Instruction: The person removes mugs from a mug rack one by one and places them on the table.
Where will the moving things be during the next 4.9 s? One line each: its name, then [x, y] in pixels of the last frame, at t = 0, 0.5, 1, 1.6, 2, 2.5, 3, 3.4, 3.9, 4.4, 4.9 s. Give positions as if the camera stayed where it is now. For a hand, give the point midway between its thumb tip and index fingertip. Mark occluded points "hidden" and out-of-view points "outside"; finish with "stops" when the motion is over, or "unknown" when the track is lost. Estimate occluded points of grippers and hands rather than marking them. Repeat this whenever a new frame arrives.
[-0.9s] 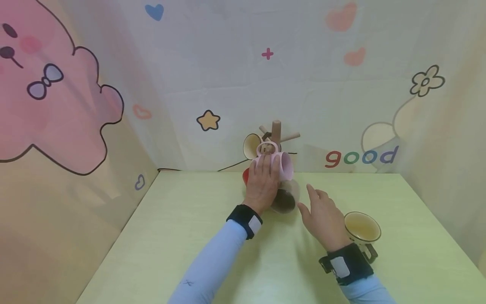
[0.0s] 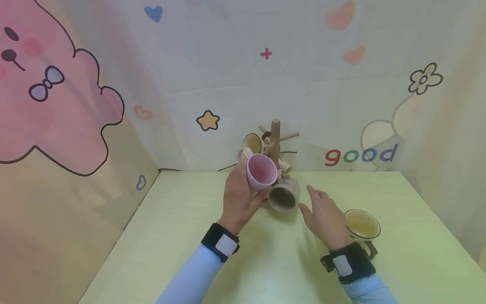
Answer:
pink mug: [259, 172] [249, 187] [258, 208] [278, 227] [279, 237] [276, 241] [276, 231] [279, 219] [296, 205] [327, 194] [358, 183]
left hand: [261, 173] [252, 186] [261, 200] [279, 219] [282, 228] [277, 230] [272, 220] [269, 207] [255, 208] [239, 220] [235, 223]
right hand: [304, 192] [302, 194] [299, 196] [292, 205] [288, 223] [289, 229] [293, 225] [296, 220] [310, 211] [338, 202] [368, 195]

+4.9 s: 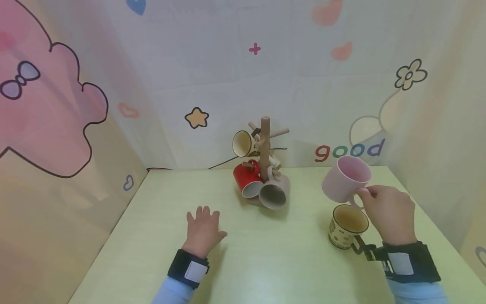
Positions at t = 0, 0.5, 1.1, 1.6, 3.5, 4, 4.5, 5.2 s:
pink mug: [346, 179] [378, 190] [388, 221] [383, 234] [375, 221] stops
left hand: [227, 221] [227, 224] [228, 226] [228, 227] [228, 204] [234, 188] [238, 171] [240, 147]
right hand: [357, 191] [387, 204] [393, 232] [386, 243] unknown

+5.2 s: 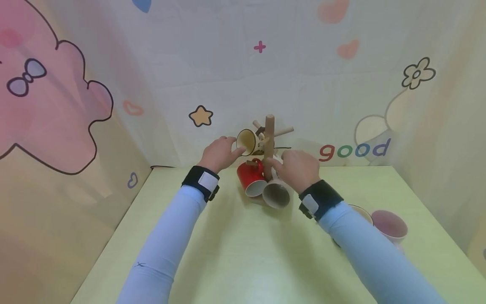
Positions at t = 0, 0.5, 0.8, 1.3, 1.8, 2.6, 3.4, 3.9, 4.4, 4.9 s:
cream patterned mug with brown handle: [249, 142] [249, 142] [249, 142] [249, 142] [249, 142] [250, 147] [250, 153] [255, 157] [258, 159] [260, 160]
wooden mug tree rack: [269, 146] [269, 146] [267, 128] [268, 128] [269, 128] [270, 132] [268, 145] [267, 141] stops
left hand: [244, 146] [249, 135] [252, 130] [253, 126] [260, 125] [256, 130] [250, 135] [251, 138] [252, 142] [254, 144]
right hand: [279, 167] [264, 155] [263, 153] [266, 156] [267, 162] [270, 161] [280, 147] [281, 143] stops

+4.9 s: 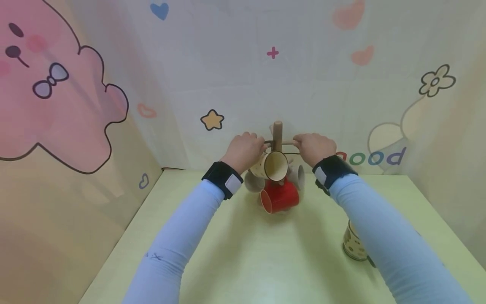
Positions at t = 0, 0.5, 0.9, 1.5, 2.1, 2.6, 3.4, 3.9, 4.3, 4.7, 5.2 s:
wooden mug tree rack: [277, 144] [278, 143] [278, 143] [278, 143] [279, 136] [279, 132] [278, 132] [277, 138] stops
left hand: [264, 148] [269, 152] [273, 154] [271, 152] [260, 134] [270, 131] [269, 137] [265, 139] stops
right hand: [294, 145] [295, 143] [296, 141] [299, 140] [282, 150] [271, 154] [272, 156] [278, 159] [280, 155] [282, 155] [287, 158]

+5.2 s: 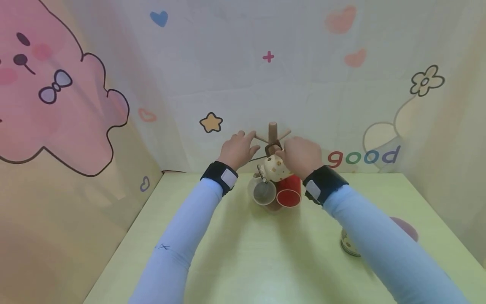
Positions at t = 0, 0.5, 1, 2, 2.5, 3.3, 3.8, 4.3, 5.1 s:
cream patterned mug with brown handle: [276, 168] [276, 168] [282, 166] [283, 163] [284, 162] [286, 162] [290, 167] [264, 175] [258, 194]
left hand: [260, 141] [264, 149] [277, 166] [292, 170] [291, 167] [290, 167] [290, 171] [267, 176] [259, 189]
right hand: [283, 157] [299, 163] [300, 196] [302, 210] [303, 211] [304, 214] [303, 215] [304, 213] [305, 208]

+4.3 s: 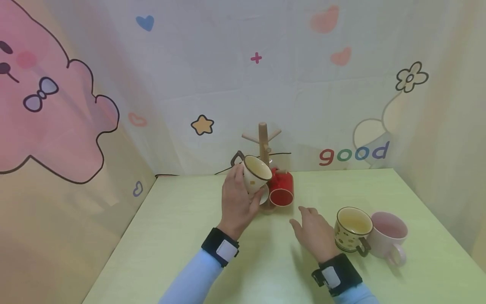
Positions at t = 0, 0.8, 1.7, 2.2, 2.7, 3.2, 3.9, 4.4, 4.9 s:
cream patterned mug with brown handle: [254, 175] [250, 194] [273, 233] [269, 238] [271, 234] [276, 221] [298, 214] [311, 216] [317, 223]
left hand: [257, 176] [251, 189] [274, 215] [271, 219] [266, 216] [264, 208] [245, 205] [244, 208] unknown
right hand: [297, 211] [297, 207] [285, 220] [287, 231] [288, 230] [292, 224] [307, 220] [320, 223] [325, 230]

